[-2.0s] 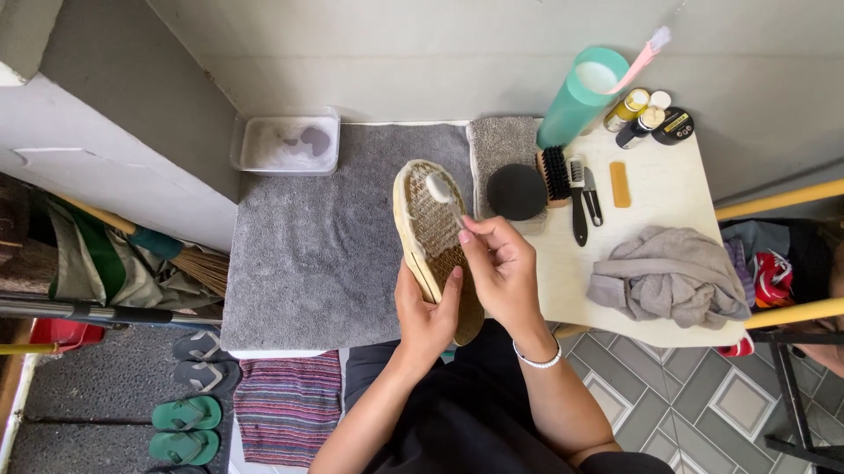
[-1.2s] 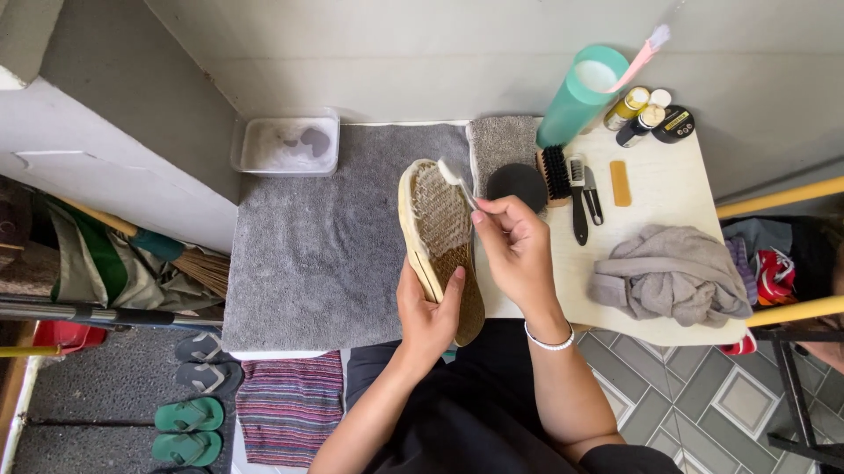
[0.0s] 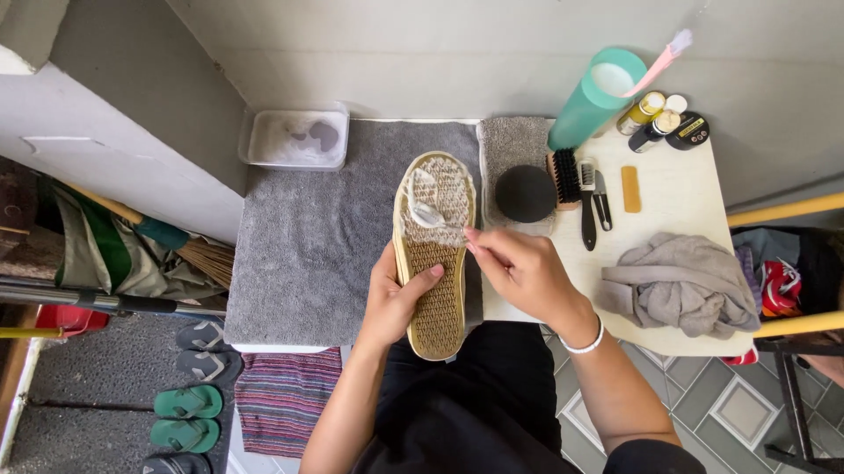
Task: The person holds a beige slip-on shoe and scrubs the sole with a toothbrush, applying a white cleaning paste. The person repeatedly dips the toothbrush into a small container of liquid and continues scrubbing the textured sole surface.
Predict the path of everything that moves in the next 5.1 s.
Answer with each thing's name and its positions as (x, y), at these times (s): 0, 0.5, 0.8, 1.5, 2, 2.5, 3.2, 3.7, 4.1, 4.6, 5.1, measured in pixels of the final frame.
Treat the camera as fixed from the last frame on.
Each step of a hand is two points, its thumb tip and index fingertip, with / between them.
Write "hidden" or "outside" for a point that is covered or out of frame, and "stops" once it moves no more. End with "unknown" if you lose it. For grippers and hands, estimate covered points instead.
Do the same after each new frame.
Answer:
beige slip-on shoe: (435, 254) (428, 253) (435, 264) (436, 268) (433, 268) (429, 267) (428, 266) (429, 269) (430, 270) (436, 280) (439, 281)
clear-handled toothbrush: (456, 229) (494, 211) (472, 204) (461, 238) (488, 219) (477, 252) (488, 256) (501, 227) (501, 230) (507, 207) (486, 223)
left hand: (454, 253)/(428, 250) (433, 264)/(427, 234) (434, 279)/(432, 246) (438, 287)/(438, 251) (434, 286)/(434, 249) (428, 283)/(427, 249) (425, 283)/(426, 246) (426, 287)/(429, 252) (429, 290)/(432, 253) (437, 299)/(437, 257) (440, 297)/(440, 257)
right hand: (477, 244)/(469, 246) (511, 227)/(505, 224) (488, 221)/(478, 224) (488, 240)/(478, 243) (500, 249)/(490, 246) (506, 255)/(497, 253) (519, 259)/(509, 254) (518, 249)/(511, 244) (522, 248)/(515, 244) (518, 231)/(512, 226) (507, 226)/(503, 219)

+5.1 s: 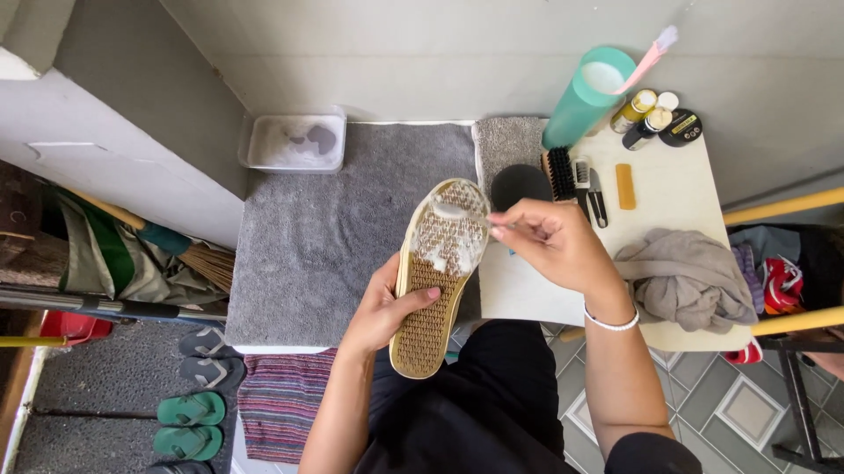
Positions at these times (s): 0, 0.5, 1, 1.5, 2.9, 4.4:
clear-handled toothbrush: (480, 219) (477, 199) (456, 258) (485, 237) (500, 221) (464, 224)
left hand: (436, 293)/(436, 254) (439, 293)/(439, 255) (437, 279)/(431, 255) (440, 279)/(419, 269) (427, 282)/(427, 248) (432, 285)/(429, 249)
right hand: (501, 221)/(496, 215) (492, 228)/(486, 226) (480, 270)/(470, 266) (501, 264)/(494, 264) (513, 249)/(505, 244) (485, 229)/(480, 225)

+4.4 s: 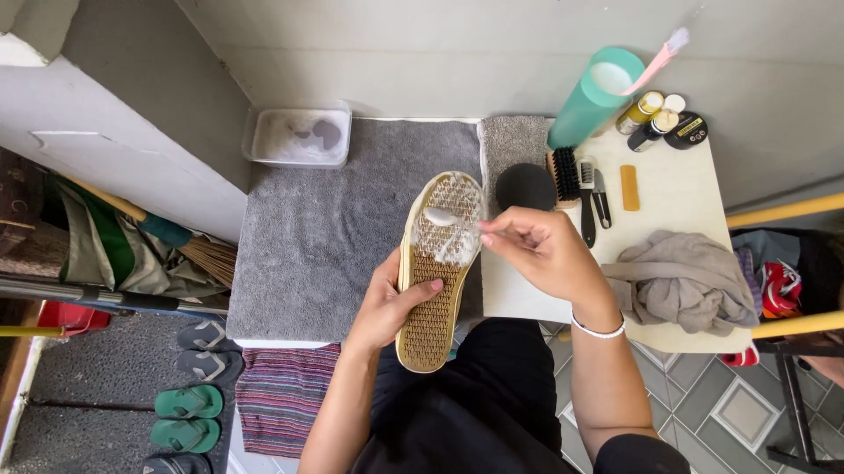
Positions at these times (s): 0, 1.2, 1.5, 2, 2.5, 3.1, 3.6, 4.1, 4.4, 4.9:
beige slip-on shoe: (435, 271) (433, 270) (434, 272) (433, 270) (430, 271) (427, 272) (425, 270) (424, 270) (400, 268) (388, 272)
clear-handled toothbrush: (471, 225) (457, 240) (462, 227) (453, 244) (467, 228) (474, 224) (477, 244) (492, 225) (417, 152) (338, 126)
left hand: (436, 286)/(435, 250) (439, 282)/(434, 258) (437, 282)/(435, 257) (441, 282)/(438, 256) (443, 280)/(426, 267) (432, 277)/(429, 255) (425, 279)/(426, 248) (423, 280)/(425, 248) (396, 270)/(397, 241) (380, 266)/(383, 243)
right hand: (492, 231)/(486, 227) (479, 248)/(472, 251) (479, 244)/(471, 248) (479, 248)/(469, 250) (482, 252)/(473, 253) (490, 245)/(481, 244) (506, 247)/(496, 242) (506, 248)/(499, 241) (439, 165)/(427, 148) (348, 128)/(341, 127)

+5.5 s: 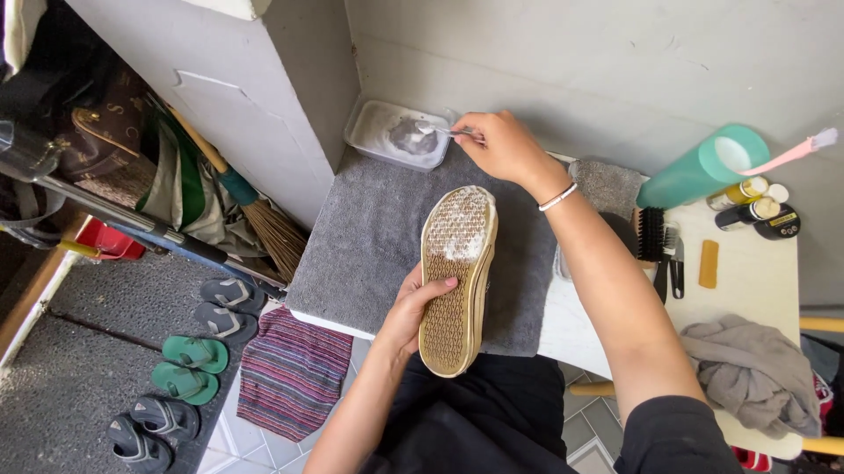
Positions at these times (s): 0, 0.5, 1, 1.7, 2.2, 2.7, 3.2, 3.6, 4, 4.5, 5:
beige slip-on shoe: (456, 280) (460, 283) (464, 285) (475, 289) (476, 244) (534, 184) (528, 188) (519, 185) stops
clear-handled toothbrush: (452, 133) (456, 138) (469, 138) (466, 128) (527, 113) (607, 146) (573, 173) (555, 172) (558, 167) stops
left hand: (454, 280)/(456, 258) (460, 283)/(459, 261) (465, 288)/(463, 263) (479, 295)/(477, 265) (480, 261)/(475, 223) (533, 207)/(534, 165) (529, 212)/(531, 176) (525, 209)/(523, 174) (529, 205)/(522, 172) stops
right hand: (463, 138)/(455, 133) (470, 145)/(463, 143) (483, 145)/(476, 142) (477, 130)/(472, 135) (546, 126)/(534, 113) (633, 164)/(622, 146) (602, 180)/(588, 166) (578, 181)/(563, 174) stops

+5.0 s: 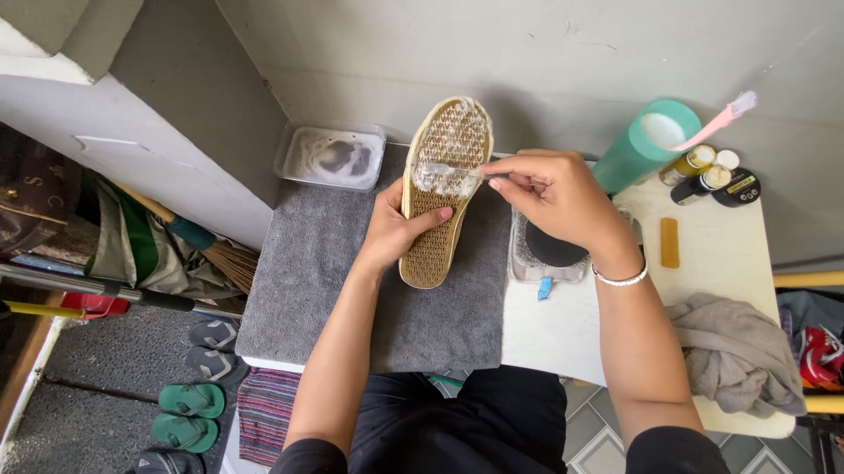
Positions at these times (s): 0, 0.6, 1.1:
clear-handled toothbrush: (471, 172) (485, 180) (492, 176)
right hand: (491, 187)/(474, 182) (513, 181)/(496, 174) (520, 178)/(505, 171)

